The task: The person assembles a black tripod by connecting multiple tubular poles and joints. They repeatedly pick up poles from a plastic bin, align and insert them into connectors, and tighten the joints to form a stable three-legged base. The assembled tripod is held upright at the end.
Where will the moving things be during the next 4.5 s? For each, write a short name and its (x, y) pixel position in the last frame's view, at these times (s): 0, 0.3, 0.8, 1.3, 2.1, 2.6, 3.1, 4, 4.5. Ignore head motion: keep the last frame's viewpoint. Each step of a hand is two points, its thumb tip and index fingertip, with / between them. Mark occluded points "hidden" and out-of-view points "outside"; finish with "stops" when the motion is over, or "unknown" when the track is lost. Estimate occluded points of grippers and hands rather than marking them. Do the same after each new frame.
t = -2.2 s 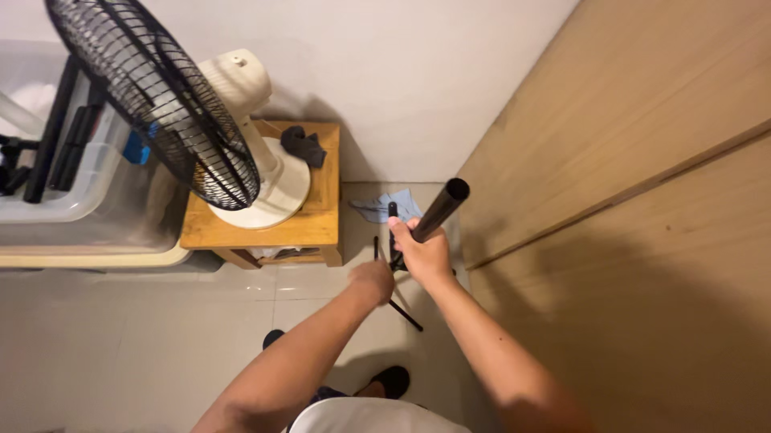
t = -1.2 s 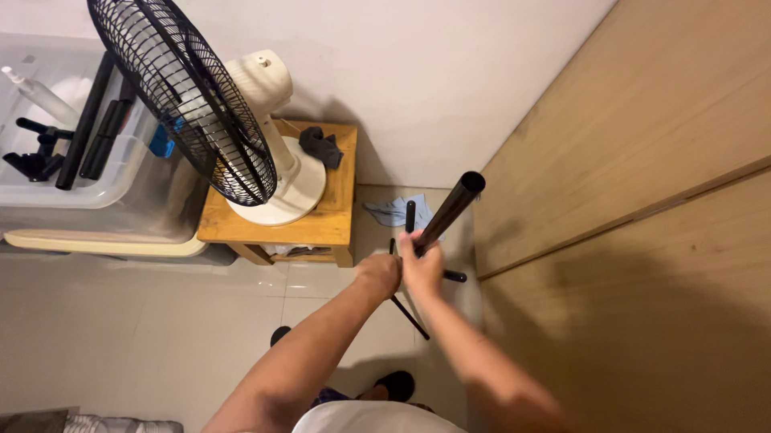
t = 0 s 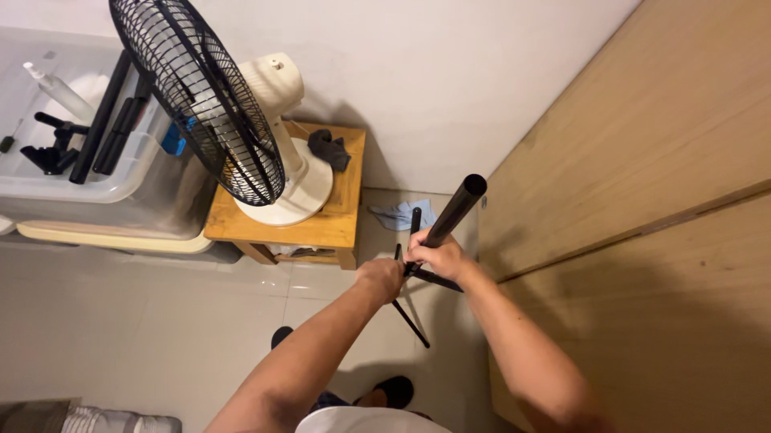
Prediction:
long black tube: (443, 225) (448, 230) (446, 225) (450, 225) (491, 198) (487, 193) (477, 189) (333, 245) (228, 270)
left hand: (396, 281)/(396, 275) (395, 282)/(398, 277) (402, 281)/(395, 276) (398, 280)/(395, 277) (398, 280)/(397, 278) (404, 282)/(397, 271) (418, 258)/(418, 271) (306, 285)/(311, 286) (170, 312)/(169, 315)
right hand: (409, 254)/(416, 261) (417, 231)/(418, 255) (416, 233)/(425, 243) (421, 219)/(431, 240) (461, 183)/(467, 211) (469, 187)/(470, 187) (474, 173)/(467, 175) (337, 234)/(339, 240) (243, 257)/(243, 274)

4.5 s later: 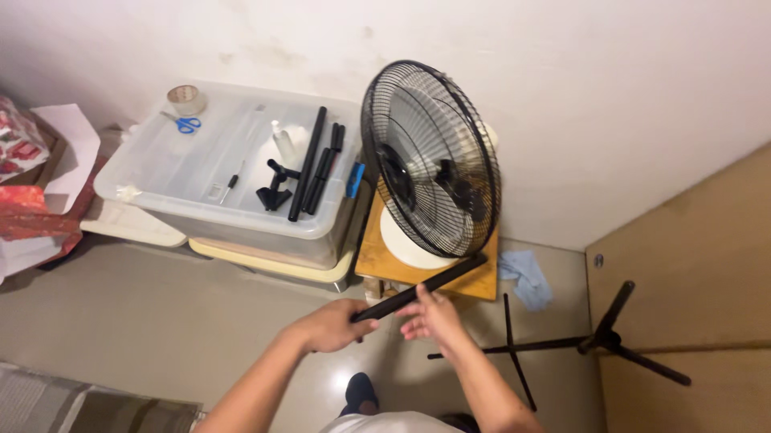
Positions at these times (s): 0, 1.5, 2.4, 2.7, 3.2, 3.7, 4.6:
long black tube: (412, 295) (315, 158) (312, 164) (306, 162) (294, 154) (292, 150) (271, 147)
small clear spray bottle: (284, 144) (284, 144) (284, 144) (284, 144) (284, 144) (283, 132) (210, 126)
black plastic connectors: (277, 185) (274, 172) (278, 163) (266, 156) (259, 147) (243, 150) (243, 150)
left hand: (376, 326)/(367, 328) (276, 193)/(267, 180) (284, 172)/(276, 161) (270, 162)/(263, 156) (271, 155)/(260, 144) (291, 135)/(288, 126) (216, 123)/(210, 122)
right hand: (421, 284)/(410, 300) (317, 181)/(320, 189) (313, 186)/(322, 186) (307, 186)/(319, 183) (292, 185)/(314, 174) (291, 187)/(308, 171) (299, 192)/(313, 179)

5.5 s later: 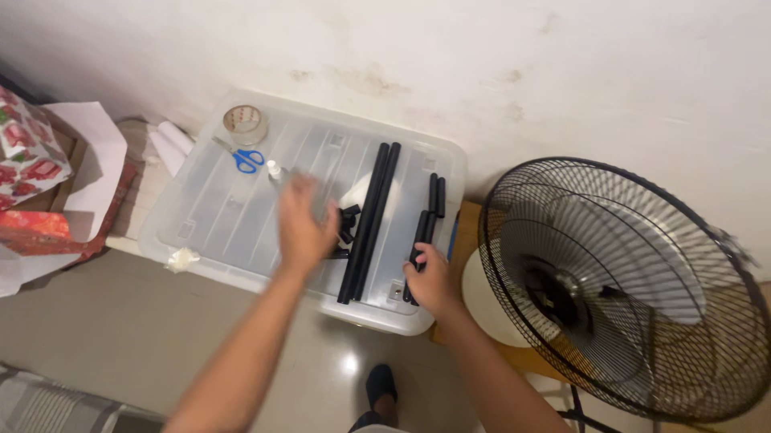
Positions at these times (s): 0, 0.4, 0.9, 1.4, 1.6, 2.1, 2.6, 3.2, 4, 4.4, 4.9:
black tripod stand: (596, 425) (596, 425) (596, 425) outside outside outside outside outside outside stops
left hand: (330, 204)/(314, 180) (443, 291)/(439, 278) (559, 394)/(558, 391) outside outside outside outside/(682, 419) outside outside stops
right hand: (407, 265)/(418, 247) (482, 293)/(484, 283) (627, 405)/(614, 399) outside outside outside outside outside outside outside outside

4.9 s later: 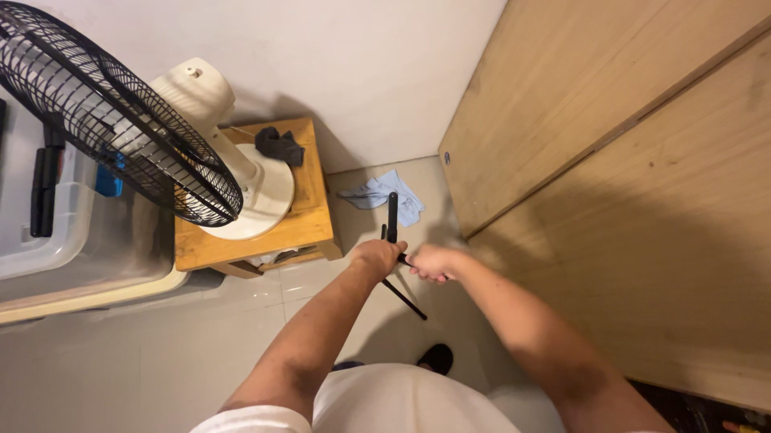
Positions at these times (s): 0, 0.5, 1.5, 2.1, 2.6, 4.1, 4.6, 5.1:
short black tube: (425, 268) (430, 270) (413, 260) (413, 262) (415, 261) (422, 266) (426, 258) (323, 257)
left hand: (390, 258)/(395, 249) (390, 258)/(397, 249) (387, 255)/(398, 245) (390, 259)/(397, 252) (389, 256)/(396, 249) (389, 260)/(397, 253) (392, 258)/(392, 234) (326, 274)/(331, 278)
right hand: (408, 258)/(415, 273) (403, 260)/(408, 275) (412, 262)/(414, 260) (413, 266)/(415, 267) (406, 261)/(422, 273) (408, 272)/(417, 275) (420, 236)/(413, 236) (335, 240)/(329, 235)

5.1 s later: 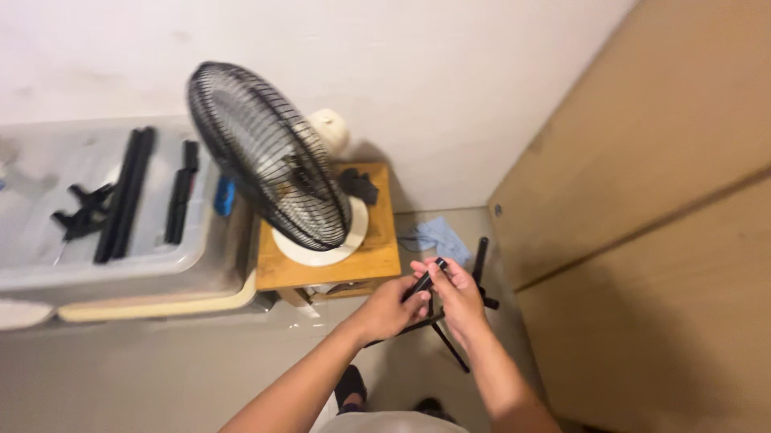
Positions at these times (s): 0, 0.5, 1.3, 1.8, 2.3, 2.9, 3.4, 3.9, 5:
black tripod stand: (440, 321) (440, 321) (440, 321) (440, 321) (440, 321) (440, 321) (440, 321) (440, 321) (476, 297)
short black tube: (424, 280) (304, 283) (161, 223) (175, 228) (173, 226) (144, 226) stops
short black tube: (481, 257) (481, 257) (481, 257) (481, 257) (481, 257) (481, 257) (481, 257) (481, 257) (510, 309)
left hand: (429, 295)/(429, 301) (303, 292)/(316, 304) (174, 236)/(162, 238) (168, 223)/(169, 231) (166, 225)/(169, 233) (165, 230)/(165, 226) (270, 231)/(271, 236) (409, 282)/(403, 286) (478, 295)/(471, 277)
right hand: (435, 267)/(425, 262) (388, 271)/(372, 275) (296, 248)/(289, 256) (308, 245)/(301, 252) (330, 246)/(322, 253) (342, 242)/(332, 248) (408, 255)/(398, 257) (522, 299)/(511, 300) (499, 309)/(504, 321)

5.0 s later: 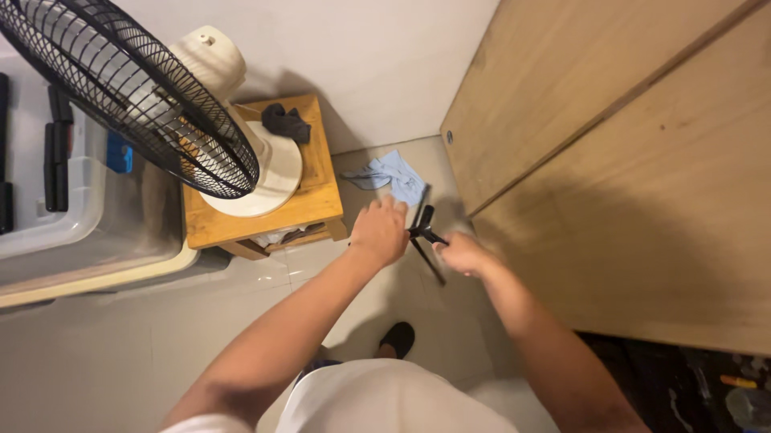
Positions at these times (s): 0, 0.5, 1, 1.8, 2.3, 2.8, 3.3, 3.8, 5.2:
black tripod stand: (412, 236) (383, 252) (372, 253) (373, 253) (373, 253) (373, 254) (372, 253) (367, 258) (332, 263)
short black tube: (443, 243) (422, 251) (408, 251) (407, 251) (406, 252) (406, 253) (402, 258) (405, 247) (37, 218)
left hand: (405, 233)/(397, 215) (373, 263)/(375, 252) (373, 253)/(365, 251) (372, 255)/(364, 253) (374, 254)/(365, 250) (375, 254)/(366, 252) (374, 253)/(364, 250) (374, 249)/(358, 244) (12, 221)/(10, 225)
right hand: (435, 245)/(441, 255) (407, 253)/(415, 264) (390, 249)/(409, 260) (399, 258)/(406, 258) (393, 254)/(410, 264) (393, 251)/(406, 265) (385, 262)/(395, 264) (408, 230)/(402, 231) (251, 226)/(251, 235)

